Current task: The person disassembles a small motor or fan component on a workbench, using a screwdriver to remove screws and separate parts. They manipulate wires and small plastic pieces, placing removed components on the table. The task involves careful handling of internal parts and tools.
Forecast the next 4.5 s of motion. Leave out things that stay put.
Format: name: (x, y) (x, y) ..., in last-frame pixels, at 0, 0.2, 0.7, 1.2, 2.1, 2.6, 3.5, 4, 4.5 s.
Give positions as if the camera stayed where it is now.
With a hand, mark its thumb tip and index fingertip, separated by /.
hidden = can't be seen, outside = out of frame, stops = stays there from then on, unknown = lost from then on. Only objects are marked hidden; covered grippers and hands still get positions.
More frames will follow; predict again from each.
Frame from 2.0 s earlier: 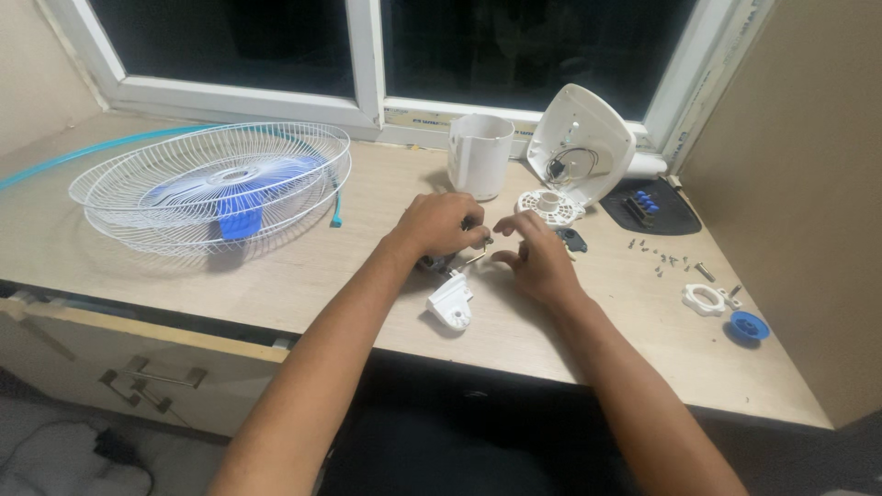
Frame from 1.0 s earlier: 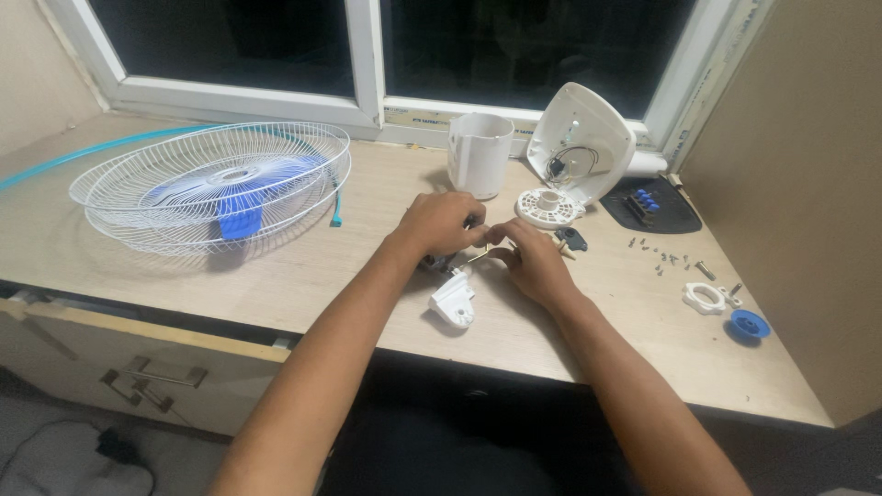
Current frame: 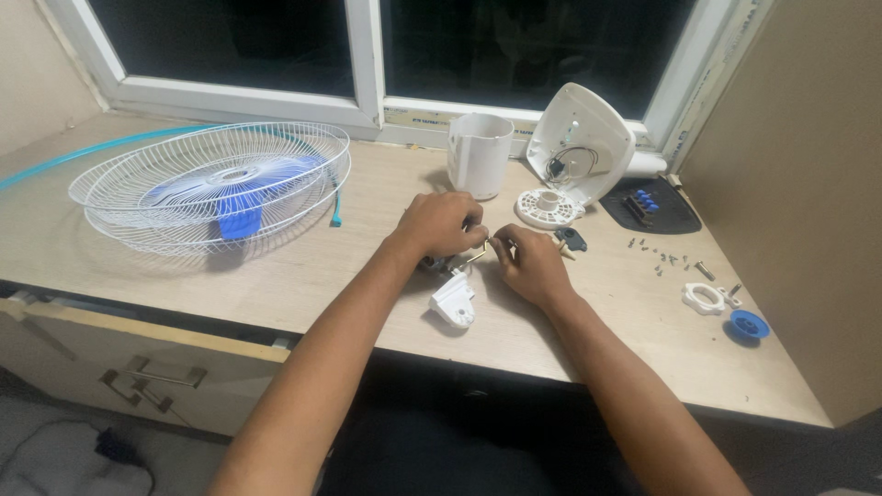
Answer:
right hand: (492, 244)/(497, 244) (494, 246)/(496, 243) (495, 251)/(494, 242) (492, 249)/(494, 245) (494, 250)/(496, 237) (493, 250)/(496, 239) (496, 254)/(497, 243) (498, 256)/(504, 252) (510, 252)/(516, 241)

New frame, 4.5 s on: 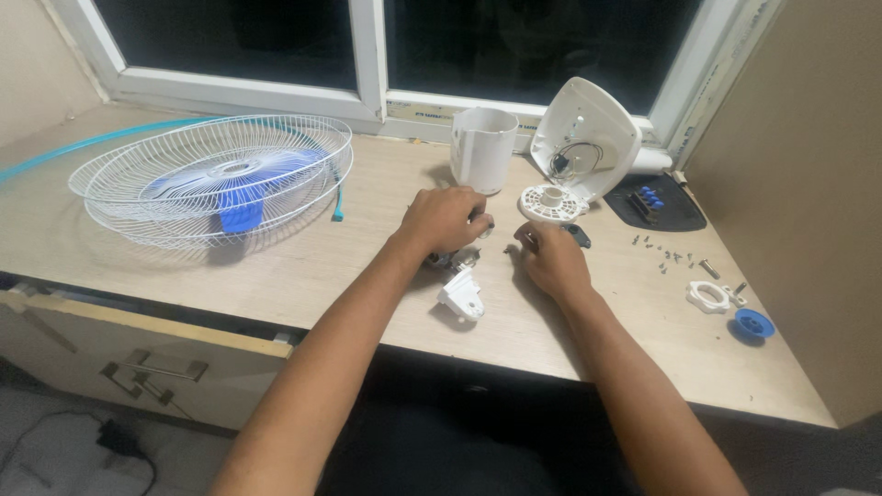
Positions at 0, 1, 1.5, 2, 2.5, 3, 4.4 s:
metal fan motor with white bracket: (448, 256) (450, 256) (448, 256) (451, 250) (421, 222) (395, 208) (395, 208)
small white gear with metal link: (487, 225) (490, 223) (490, 222) (482, 207) (474, 192) (466, 177) (524, 275)
green-handled screwdriver: hidden hidden hidden hidden hidden (508, 244) (570, 232)
left hand: (487, 222)/(476, 222) (486, 212)/(476, 216) (486, 212)/(476, 217) (479, 207)/(468, 207) (450, 173)/(435, 171) (475, 177)/(466, 179) (521, 292)/(514, 264)
right hand: (514, 247)/(520, 237) (513, 254)/(515, 248) (517, 252)/(516, 244) (503, 245)/(507, 232) (462, 263)/(455, 233) (498, 257)/(489, 235) (551, 245)/(560, 219)

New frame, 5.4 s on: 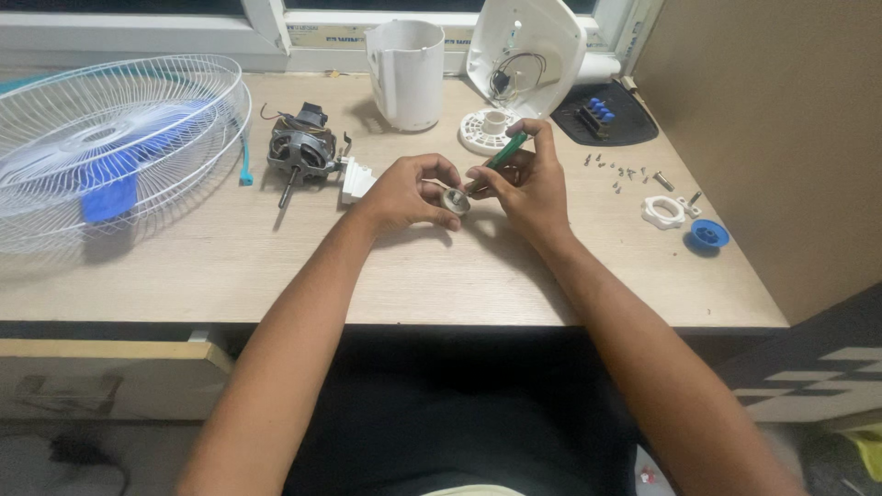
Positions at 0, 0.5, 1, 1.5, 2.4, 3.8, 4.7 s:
left hand: (456, 227)/(457, 187) (456, 223)/(458, 193) (457, 216)/(456, 179) (458, 202)/(438, 179) (458, 206)/(457, 176) (449, 210)/(443, 176) (444, 206)/(445, 179)

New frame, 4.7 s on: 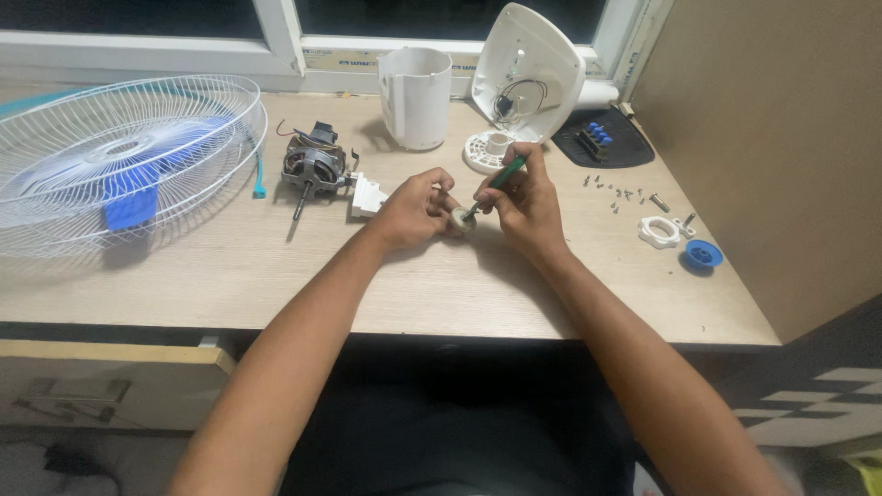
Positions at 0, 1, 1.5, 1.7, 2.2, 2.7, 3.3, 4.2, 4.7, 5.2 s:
small white gear with metal link: (463, 219) (465, 207) (467, 208) (471, 209) (470, 207) (470, 208) (467, 199) (469, 203) stops
left hand: (449, 222)/(451, 196) (450, 217)/(468, 197) (461, 220)/(470, 193) (455, 216)/(473, 184) (450, 217)/(465, 166) (458, 216)/(470, 163) (458, 212)/(472, 188) (465, 217)/(467, 192) (454, 214)/(473, 207) (452, 210)/(478, 194)
right hand: (485, 192)/(505, 155) (492, 176)/(518, 156) (485, 178)/(508, 136) (490, 177)/(518, 136) (499, 173)/(521, 147) (499, 182)/(516, 162) (494, 178)/(514, 148) (494, 175)/(517, 149) (496, 176)/(514, 151) (495, 180)/(514, 165)

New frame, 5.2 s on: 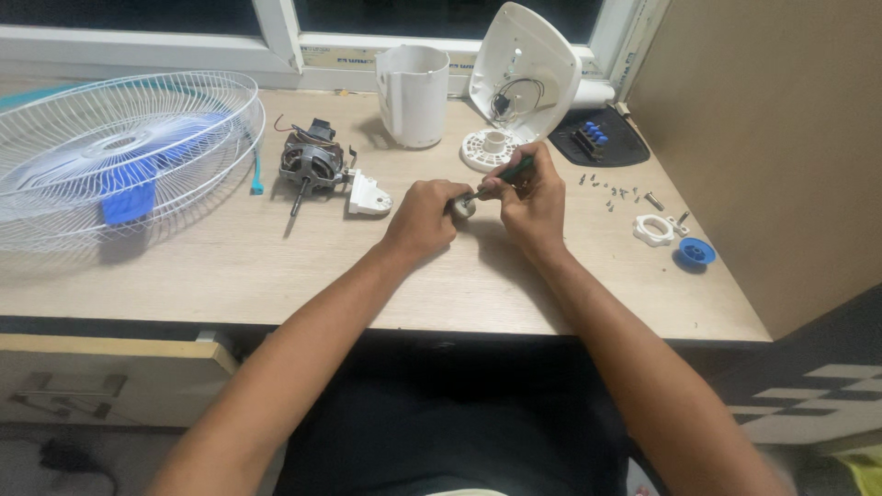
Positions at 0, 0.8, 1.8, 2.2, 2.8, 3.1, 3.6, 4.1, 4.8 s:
left hand: (448, 208)/(474, 191) (478, 226)/(474, 204) (466, 231)/(474, 212) (465, 231)/(474, 208) (462, 230)/(472, 206) (459, 229)/(470, 208) (460, 229)/(472, 205) (457, 227)/(474, 208) (472, 238)/(479, 217)
right hand: (490, 177)/(510, 162) (486, 181)/(504, 145) (484, 184)/(499, 154) (481, 182)/(493, 157) (486, 177)/(496, 162) (487, 179)/(498, 160) (490, 183)/(497, 166) (490, 186)/(494, 167) (473, 190)/(485, 163)

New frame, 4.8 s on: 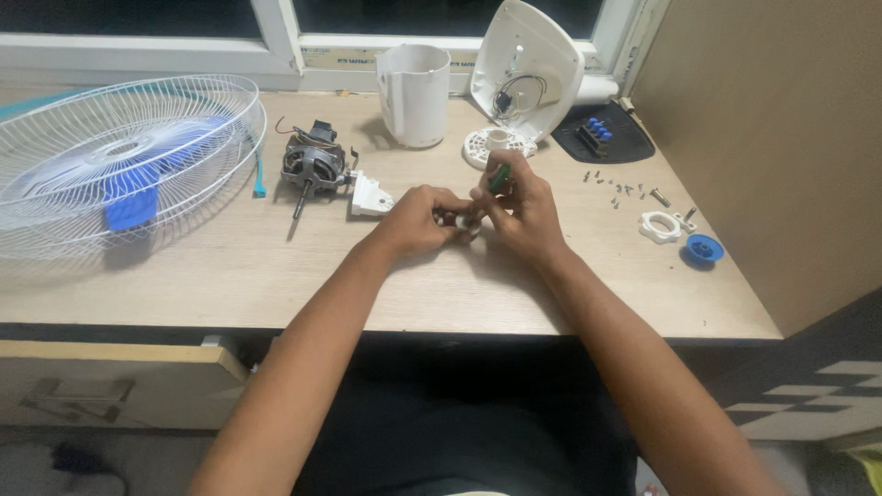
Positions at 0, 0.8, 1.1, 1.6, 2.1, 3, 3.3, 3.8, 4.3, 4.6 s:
green-handled screwdriver: (498, 182) (486, 206) (491, 211) (485, 218) (488, 218) (497, 214) (505, 211) stops
right hand: (475, 192)/(486, 165) (474, 217)/(469, 176) (484, 214)/(485, 186) (490, 217)/(487, 205) (485, 223)/(482, 203) (499, 212)/(495, 187) (491, 215)/(497, 188) (508, 213)/(495, 199) (495, 211)/(501, 180) (504, 209)/(499, 191)

